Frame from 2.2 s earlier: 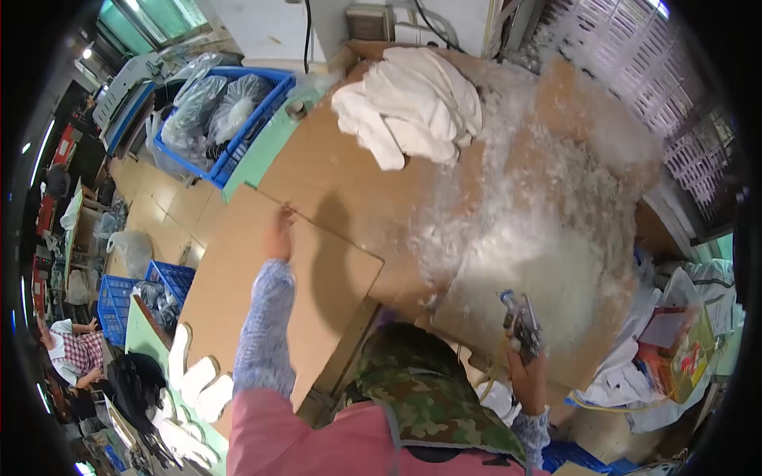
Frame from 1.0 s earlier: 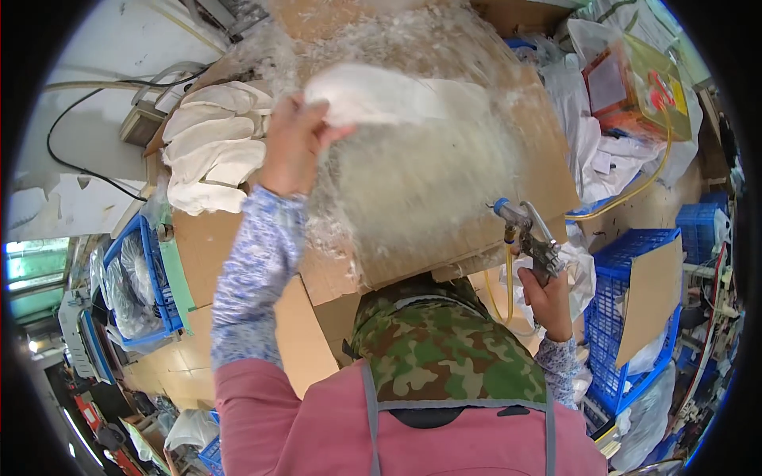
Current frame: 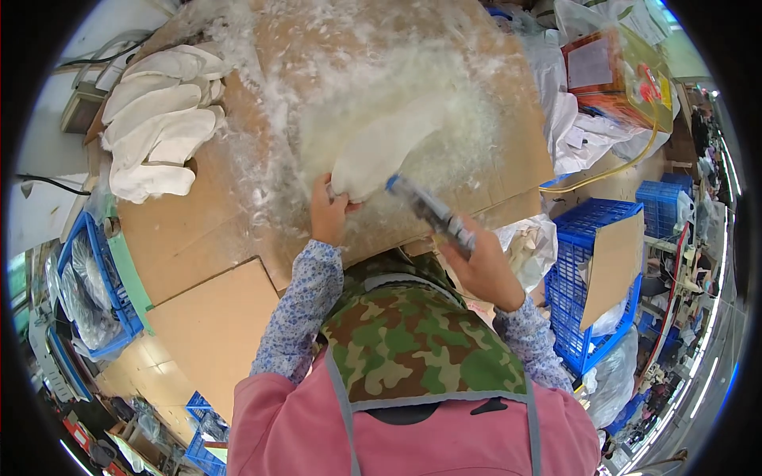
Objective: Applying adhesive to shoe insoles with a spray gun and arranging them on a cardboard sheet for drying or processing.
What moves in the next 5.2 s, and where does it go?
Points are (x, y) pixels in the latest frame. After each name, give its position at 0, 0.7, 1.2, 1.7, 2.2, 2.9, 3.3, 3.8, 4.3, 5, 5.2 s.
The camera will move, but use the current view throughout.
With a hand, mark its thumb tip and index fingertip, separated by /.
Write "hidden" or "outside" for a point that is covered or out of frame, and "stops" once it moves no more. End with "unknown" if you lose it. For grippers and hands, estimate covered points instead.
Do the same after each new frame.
metal spray gun with blue nozzle: (433, 214) (412, 208) (436, 179) (462, 151) (497, 148) (497, 142) (486, 136) (475, 140) (491, 126) (475, 135) (451, 156)
white insole: (383, 145) (385, 147) (387, 149) (382, 152) (407, 129) (403, 141) (373, 149) (378, 142) (386, 142) (382, 151) (379, 151)
left hand: (343, 192)/(334, 174) (346, 189)/(340, 179) (349, 191)/(343, 180) (342, 198)/(333, 186) (406, 94)/(414, 88) (419, 86)/(428, 73) (430, 155)/(437, 119) (417, 194)/(410, 155) (411, 195)/(410, 160) (341, 194)/(332, 178) (343, 193)/(336, 178)
right hand: (446, 246)/(444, 220) (429, 245)/(422, 216) (449, 216)/(444, 195) (468, 186)/(467, 166) (496, 183)/(494, 171) (499, 174)/(495, 157) (488, 170)/(484, 154) (480, 175)/(478, 152) (489, 158)/(492, 147) (475, 170)/(476, 155) (461, 190)/(459, 173)

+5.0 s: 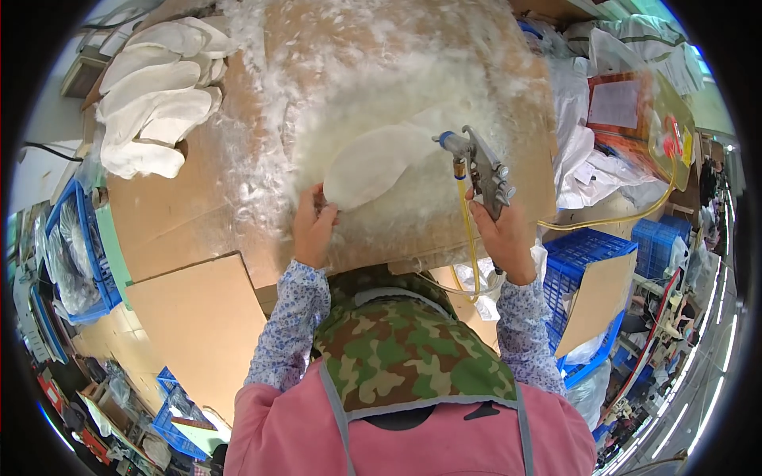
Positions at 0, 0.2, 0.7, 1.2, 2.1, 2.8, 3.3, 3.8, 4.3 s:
metal spray gun with blue nozzle: (482, 165) (452, 185) (491, 164) (514, 160) (336, 223) (290, 277) (359, 224) (420, 212) (466, 243)
white insole: (381, 159) (378, 159) (381, 157) (394, 161) (284, 368) (308, 420) (287, 436) (267, 459) hidden
left hand: (330, 202)/(324, 183) (332, 201)/(328, 183) (335, 199)/(331, 183) (347, 207)/(345, 189) (300, 416)/(294, 412) (317, 462)/(313, 464) (300, 428)/(296, 425) (201, 316)/(195, 303) (116, 100)/(103, 97)
right hand: (475, 203)/(479, 187) (456, 223)/(457, 204) (482, 199)/(484, 186) (502, 195)/(496, 180) (357, 251)/(345, 235) (317, 297)/(306, 281) (377, 251)/(363, 237) (425, 249)/(415, 233) (455, 285)/(455, 260)

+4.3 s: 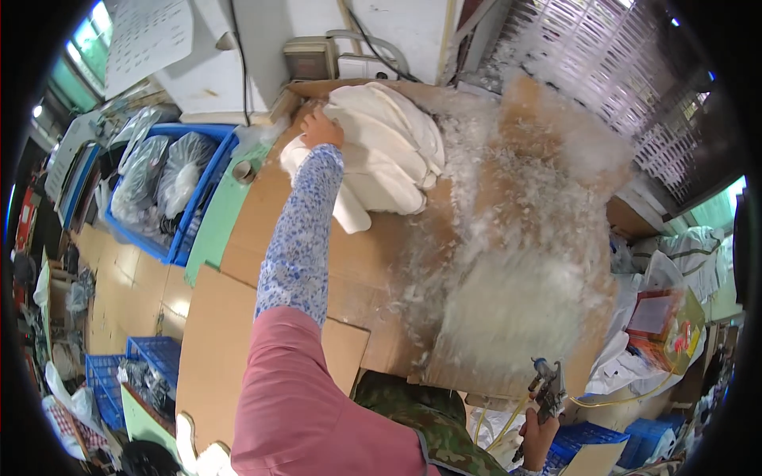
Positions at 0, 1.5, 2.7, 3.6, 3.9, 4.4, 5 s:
metal spray gun with blue nozzle: (548, 387) (506, 396) (498, 397) (554, 390) (564, 388) (525, 392) (563, 383)
white insole: hidden (539, 361) (534, 361) (540, 360) (540, 360) (548, 360) (390, 462)
left hand: (331, 123)/(321, 107) (462, 347)/(468, 325) (456, 349)/(463, 326) (454, 349)/(463, 328) (453, 350)/(462, 329) (462, 351)/(470, 330) (360, 410)/(347, 388)
right hand: (531, 412)/(536, 397) (505, 420)/(513, 400) (493, 422)/(503, 404) (540, 407)/(548, 400) (548, 404)/(556, 399) (520, 413)/(529, 400) (549, 406)/(553, 383)

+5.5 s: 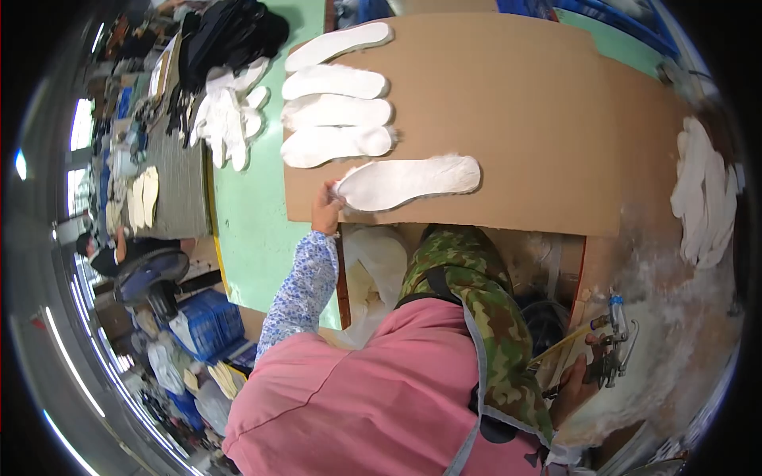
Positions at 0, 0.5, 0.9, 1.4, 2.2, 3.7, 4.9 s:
metal spray gun with blue nozzle: (608, 344) (603, 327) (601, 333) (591, 335) (581, 393) (575, 395) (585, 364)
white insole: (407, 180) (345, 187) (342, 184) (335, 157) (412, 154) hidden hidden
white insole: hidden hidden hidden hidden hidden (603, 354) (594, 336)
left hand: (341, 202)/(338, 182) (285, 191)/(281, 182) (344, 214)/(350, 210) (362, 188)/(370, 174) (645, 174)/(650, 179) (603, 318)/(609, 313) (593, 286)/(594, 284)
right hand: (584, 356)/(600, 340) (576, 345)/(593, 327) (575, 347)/(589, 332) (564, 353)/(576, 339) (558, 394)/(564, 389) (558, 400)/(570, 401) (568, 376)/(582, 372)

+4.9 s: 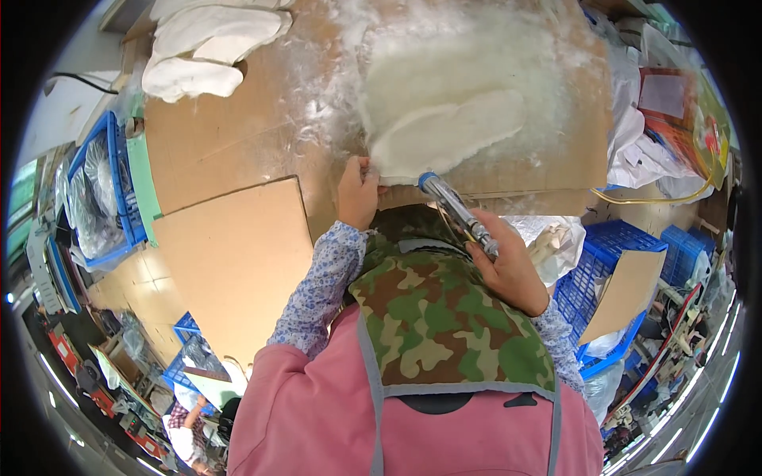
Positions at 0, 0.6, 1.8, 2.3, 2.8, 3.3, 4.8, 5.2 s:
metal spray gun with blue nozzle: (458, 212) (465, 204) (473, 201) (519, 168) (543, 159) (542, 161) (549, 168) (563, 156)
white insole: (446, 133) (444, 135) (447, 133) (454, 128) (451, 131) (452, 132) (444, 135) (303, 286)
left hand: (373, 170)/(373, 163) (372, 170)/(373, 163) (416, 203)/(430, 173) (431, 191)/(442, 163) (481, 168)/(490, 146) (501, 170)/(507, 158) (377, 166)/(365, 153) (322, 248)/(309, 233)
right hand: (472, 246)/(471, 214) (476, 240)/(475, 212) (487, 236)/(487, 202) (521, 205)/(524, 179) (538, 194)/(542, 175) (538, 196)/(540, 177) (541, 201)/(538, 182) (553, 193)/(546, 172)

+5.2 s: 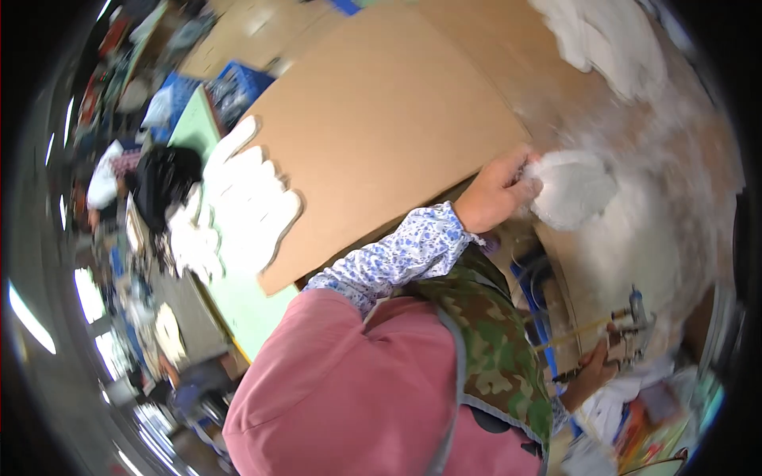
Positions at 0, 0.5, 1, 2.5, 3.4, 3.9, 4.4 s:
metal spray gun with blue nozzle: (629, 332) (615, 245) (586, 222) (648, 236) (642, 264) (634, 294) (626, 298)
white insole: (569, 188) (352, 224) (310, 264) (284, 278) (293, 254) hidden hidden
left hand: (538, 185)/(537, 169) (313, 259)/(305, 252) (274, 297)/(266, 295) (297, 302)/(293, 300) (359, 240)/(365, 245) (484, 27)/(489, 24) outside
right hand: (603, 341)/(611, 328) (593, 271)/(593, 250) (568, 251)/(564, 235) (632, 265)/(634, 248) (625, 283)/(627, 269) (609, 309)/(616, 298) (625, 283)/(634, 277)

